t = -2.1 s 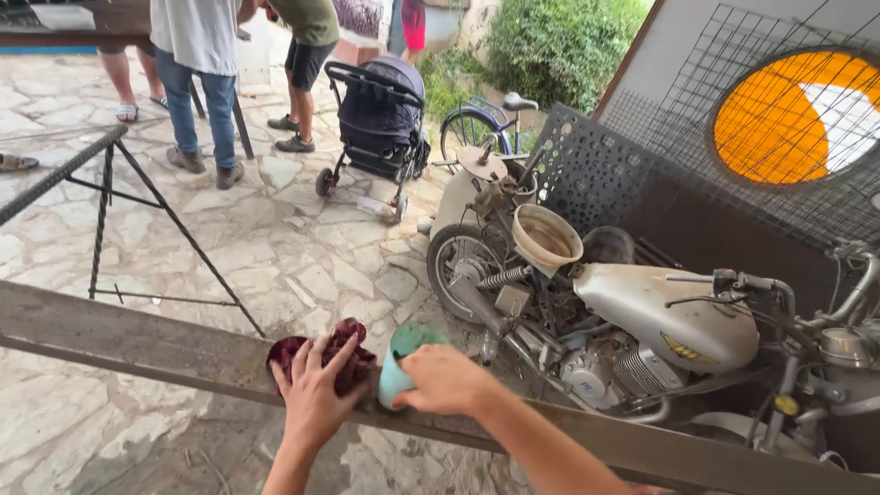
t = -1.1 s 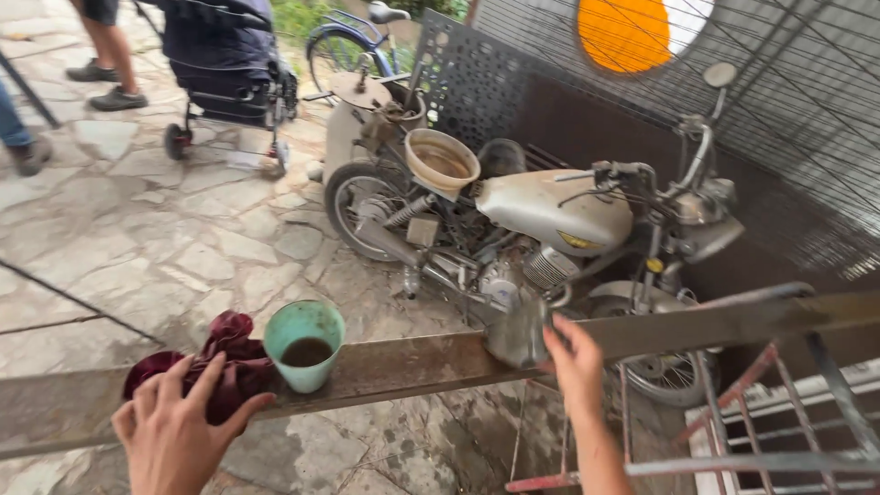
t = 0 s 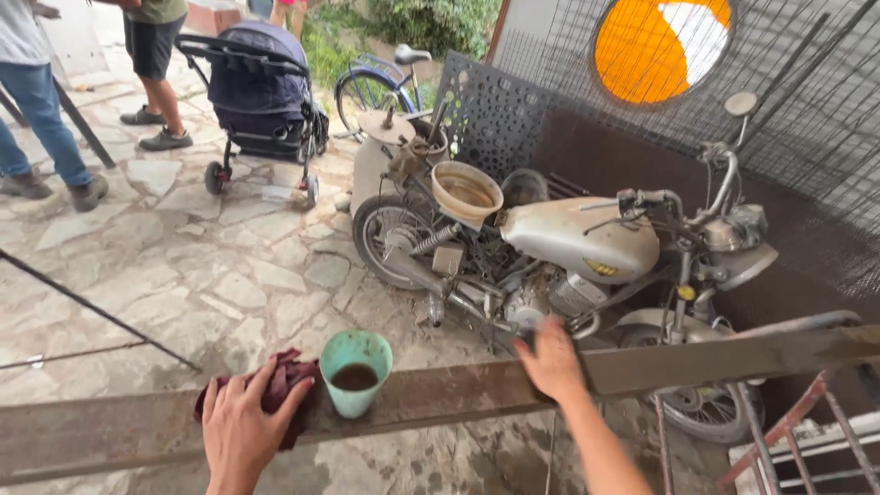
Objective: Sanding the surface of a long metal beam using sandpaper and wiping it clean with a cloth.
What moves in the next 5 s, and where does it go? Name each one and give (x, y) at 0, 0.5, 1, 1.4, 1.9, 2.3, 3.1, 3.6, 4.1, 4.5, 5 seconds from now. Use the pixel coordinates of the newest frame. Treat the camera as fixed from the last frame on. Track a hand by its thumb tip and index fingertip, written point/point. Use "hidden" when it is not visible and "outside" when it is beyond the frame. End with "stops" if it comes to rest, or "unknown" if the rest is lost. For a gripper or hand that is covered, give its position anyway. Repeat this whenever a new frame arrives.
dark sandpaper sheet: (550, 360) (560, 362) (555, 364) (549, 371) (530, 412) (543, 402) (558, 392) (528, 372) (506, 398) (496, 396) (522, 386)
left hand: (309, 389)/(276, 359) (271, 365)/(263, 374) (260, 360)/(250, 373) (256, 359)/(249, 379) (245, 372)/(246, 394) (242, 375)/(245, 395) (247, 374)/(247, 395) (253, 374)/(255, 389) (260, 372)/(261, 384) stops
right hand: (512, 341)/(538, 321) (533, 343)/(558, 319) (514, 358)/(535, 327) (500, 369)/(528, 332) (488, 426)/(506, 363) (501, 415)/(522, 356) (504, 404)/(534, 354) (479, 373)/(508, 333) (455, 402)/(488, 352) (444, 390)/(480, 348) (467, 374)/(506, 341)

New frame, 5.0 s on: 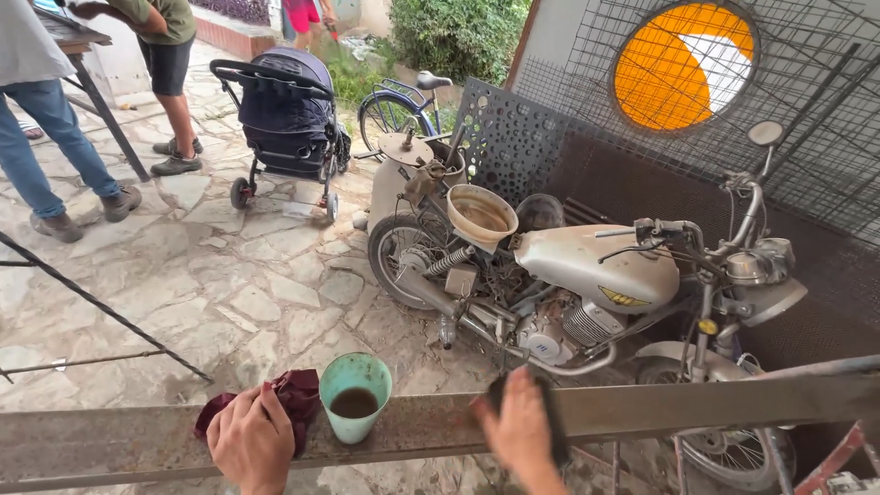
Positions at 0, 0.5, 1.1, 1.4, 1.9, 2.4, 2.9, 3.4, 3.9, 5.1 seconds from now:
dark sandpaper sheet: (527, 417) (509, 415) (483, 428) (499, 404) (490, 414) (512, 413) (519, 400) (485, 406) (517, 419) (497, 433)
right hand: (470, 401)/(512, 369) (463, 422)/(484, 377) (430, 427)/(465, 375) (444, 389)/(483, 357) (440, 406)/(472, 367) (474, 401)/(505, 371) (472, 383)/(517, 359) (445, 394)/(486, 363) (477, 409)/(518, 378) (468, 430)/(499, 389)

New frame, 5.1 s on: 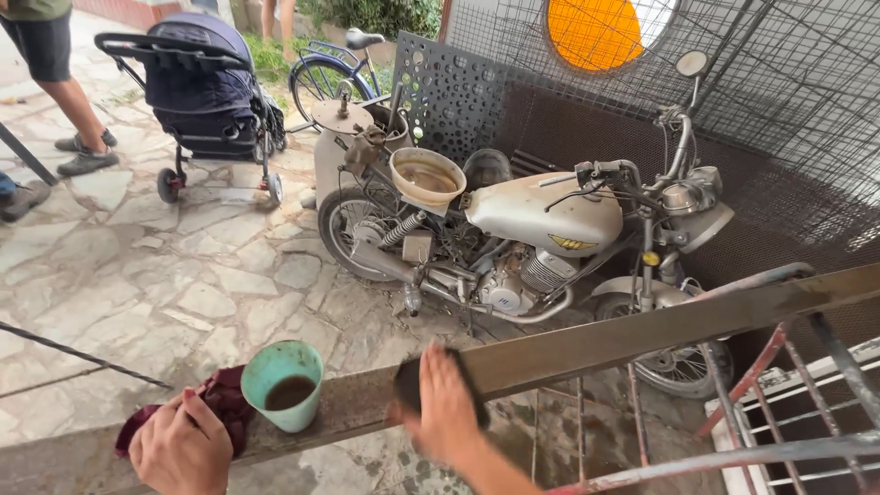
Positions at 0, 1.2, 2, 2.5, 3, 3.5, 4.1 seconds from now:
dark sandpaper sheet: (439, 391) (457, 360) (428, 377) (422, 399) (465, 374) (447, 368) (440, 404)
left hand: (184, 392)/(185, 396) (183, 397)/(191, 401) (188, 396)/(202, 403) (186, 396)/(192, 399) stops
right hand: (408, 393)/(439, 348) (409, 354)/(449, 324) (380, 373)/(419, 334) (372, 394)/(418, 347) (412, 366)/(458, 333) (397, 360)/(442, 330) (396, 415)/(430, 358)

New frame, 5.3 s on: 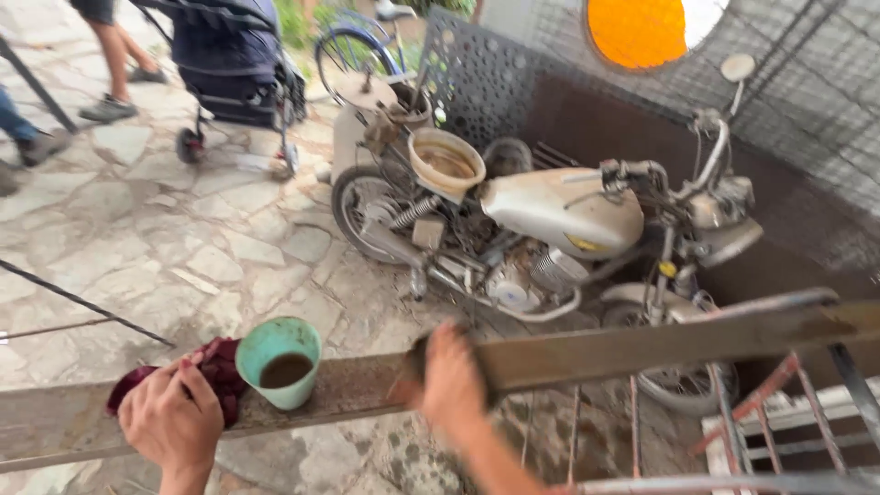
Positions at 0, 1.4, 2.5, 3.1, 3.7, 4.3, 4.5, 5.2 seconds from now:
dark sandpaper sheet: (448, 371) (471, 375) (475, 350) (496, 361) (463, 356) (484, 359) (456, 349) (537, 348)
right hand: (407, 387)/(446, 332) (422, 380)/(460, 333) (423, 352)/(463, 314) (442, 358)/(480, 318) (411, 362)/(452, 319) (435, 356)/(472, 317) (406, 352)/(445, 315) (483, 341)/(524, 318)

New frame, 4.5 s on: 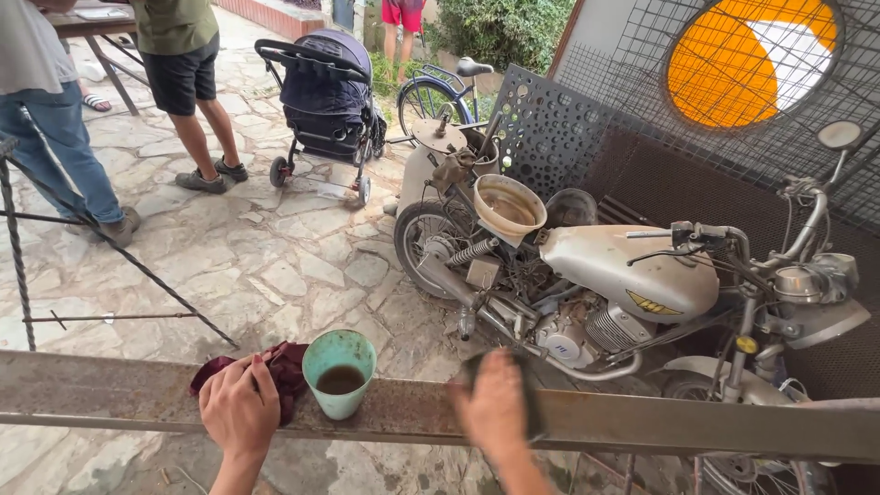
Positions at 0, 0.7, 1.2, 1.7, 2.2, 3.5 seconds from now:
dark sandpaper sheet: (500, 393) (587, 409) (565, 395) (528, 405) (522, 433) (542, 418)
right hand: (451, 388)/(493, 357) (529, 391)/(576, 375) (520, 377)/(562, 364) (486, 402)/(530, 367) (478, 427)/(524, 386) (508, 423)/(536, 384)

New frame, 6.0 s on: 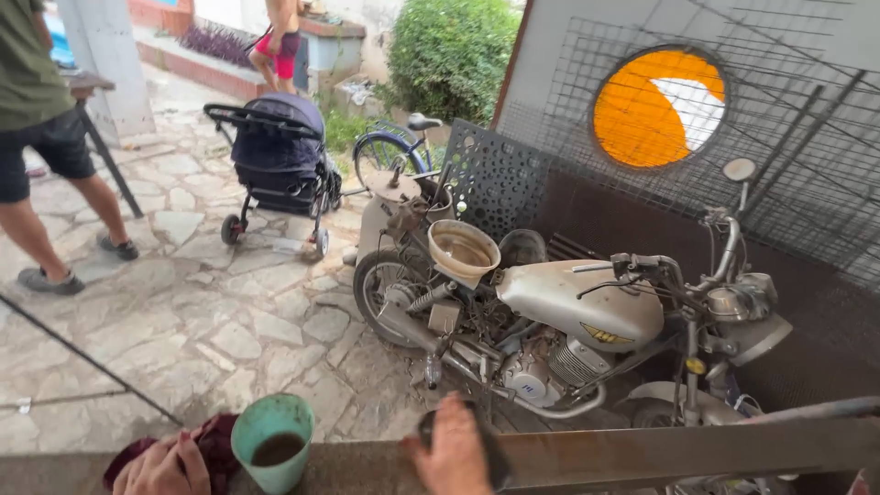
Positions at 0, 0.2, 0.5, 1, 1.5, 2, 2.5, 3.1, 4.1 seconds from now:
dark sandpaper sheet: (461, 440) (499, 467) (441, 450) (429, 446) (456, 432) (461, 436) (493, 439) (494, 463) (435, 470)
left hand: (179, 436)/(194, 440) (181, 432)/(193, 436) (186, 431)/(195, 429) (174, 429)/(182, 435) (175, 429)/(181, 434) (174, 431)/(180, 445) (175, 426)/(169, 423) (163, 428)/(183, 421) (175, 440)/(182, 446)
right hand: (407, 449)/(450, 403) (416, 445)/(452, 406) (388, 475)/(426, 419) (376, 447)/(412, 401) (408, 435)/(445, 393) (418, 442)/(456, 402) (455, 437)/(492, 403) (471, 458)/(499, 411) outside/(412, 428)

